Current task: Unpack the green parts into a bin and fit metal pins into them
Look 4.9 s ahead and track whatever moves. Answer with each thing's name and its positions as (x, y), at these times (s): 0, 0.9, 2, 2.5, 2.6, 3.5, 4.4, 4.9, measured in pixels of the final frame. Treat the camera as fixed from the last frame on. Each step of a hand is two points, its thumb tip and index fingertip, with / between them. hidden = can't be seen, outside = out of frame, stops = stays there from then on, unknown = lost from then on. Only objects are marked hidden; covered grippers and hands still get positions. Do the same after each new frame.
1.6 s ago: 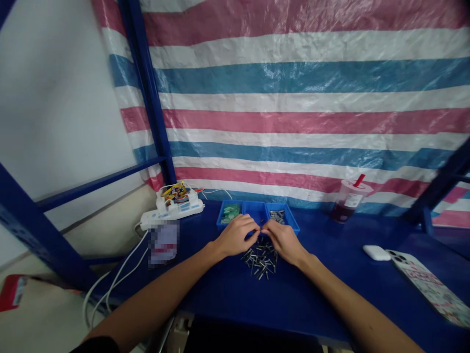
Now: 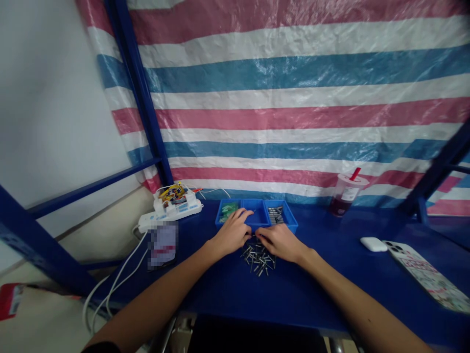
small metal pin: hidden (258, 226) (258, 228) (257, 227) (257, 226) (258, 224) (259, 225) (275, 212)
left hand: (250, 237)/(250, 237) (257, 229)/(257, 231) (255, 227)/(256, 230) (255, 228)/(257, 231) (255, 227)/(257, 230) (254, 226)/(255, 228) stops
right hand: (259, 236)/(258, 241) (263, 228)/(257, 230) (262, 229)/(259, 229) (262, 228)/(258, 227) (262, 228)/(258, 227) (267, 224)/(263, 226) (265, 225)/(262, 229) (280, 214)/(275, 214)

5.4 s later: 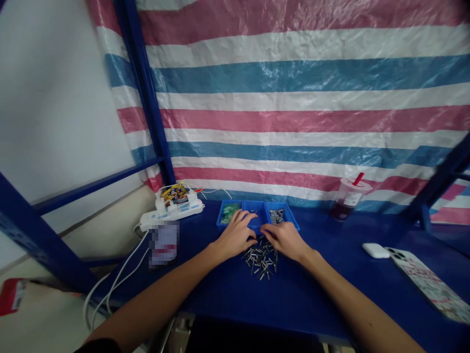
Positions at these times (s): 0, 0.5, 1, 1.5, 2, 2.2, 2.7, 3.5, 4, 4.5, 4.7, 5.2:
left hand: (257, 243)/(256, 240) (254, 240)/(252, 241) (258, 227)/(260, 228) stops
right hand: (264, 231)/(261, 231) (265, 238)/(263, 241) (263, 228)/(260, 228) stops

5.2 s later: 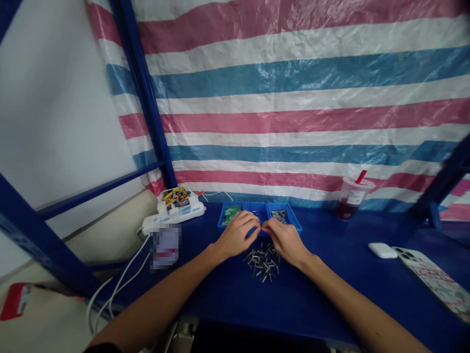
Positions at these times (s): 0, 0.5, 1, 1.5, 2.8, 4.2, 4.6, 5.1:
right hand: (267, 229)/(262, 232) (268, 230)/(265, 232) (265, 231)/(263, 233) (269, 227)/(262, 228) (268, 243)/(264, 247) (267, 230)/(262, 232) stops

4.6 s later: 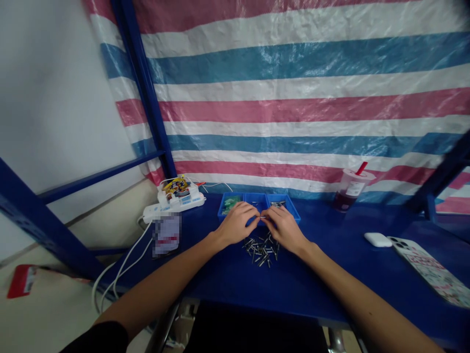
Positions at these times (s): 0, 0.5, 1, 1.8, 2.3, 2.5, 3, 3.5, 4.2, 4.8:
small metal pin: (261, 217) (261, 216) (262, 215) (262, 218) (261, 217) (262, 217) (263, 214) (287, 200) hidden hidden
left hand: (259, 218)/(260, 220) (260, 218)/(260, 221) (258, 216)/(259, 217) (260, 221)/(262, 223) (260, 219)/(261, 221) (260, 219)/(261, 221) (259, 217)/(260, 218) (259, 234)/(259, 233) (255, 232)/(255, 231) (256, 231)/(254, 231)
right hand: (264, 219)/(260, 219) (264, 217)/(262, 220) (268, 213)/(265, 216) (266, 220)/(264, 224) (264, 218)/(263, 219) (266, 218)/(262, 220) (272, 212)/(268, 215) (290, 203)/(286, 202) (259, 234)/(260, 234) (260, 236)/(260, 233)

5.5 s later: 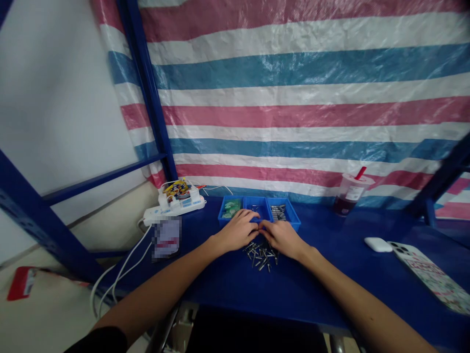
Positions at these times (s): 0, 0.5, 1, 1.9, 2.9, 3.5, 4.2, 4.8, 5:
left hand: (260, 233)/(260, 231) (261, 225)/(262, 227) (259, 222)/(259, 226) (255, 221)/(261, 225) (263, 228)/(247, 235) (262, 227)/(247, 235) (264, 229)/(252, 238) (257, 220)/(256, 231) (254, 217)/(266, 213)
right hand: (262, 230)/(261, 230) (265, 225)/(261, 226) (264, 222)/(261, 222) (268, 221)/(264, 224) (265, 227)/(262, 230) (266, 226)/(263, 229) (266, 226)/(263, 229) stops

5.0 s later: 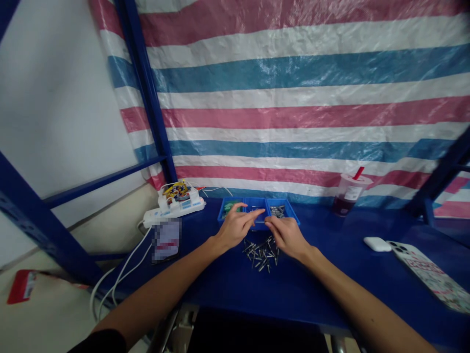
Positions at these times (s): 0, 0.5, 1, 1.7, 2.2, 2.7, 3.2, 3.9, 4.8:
left hand: (254, 218)/(265, 214) (253, 224)/(264, 228) (245, 221)/(258, 227) (244, 224)/(254, 232) (259, 224)/(262, 224) stops

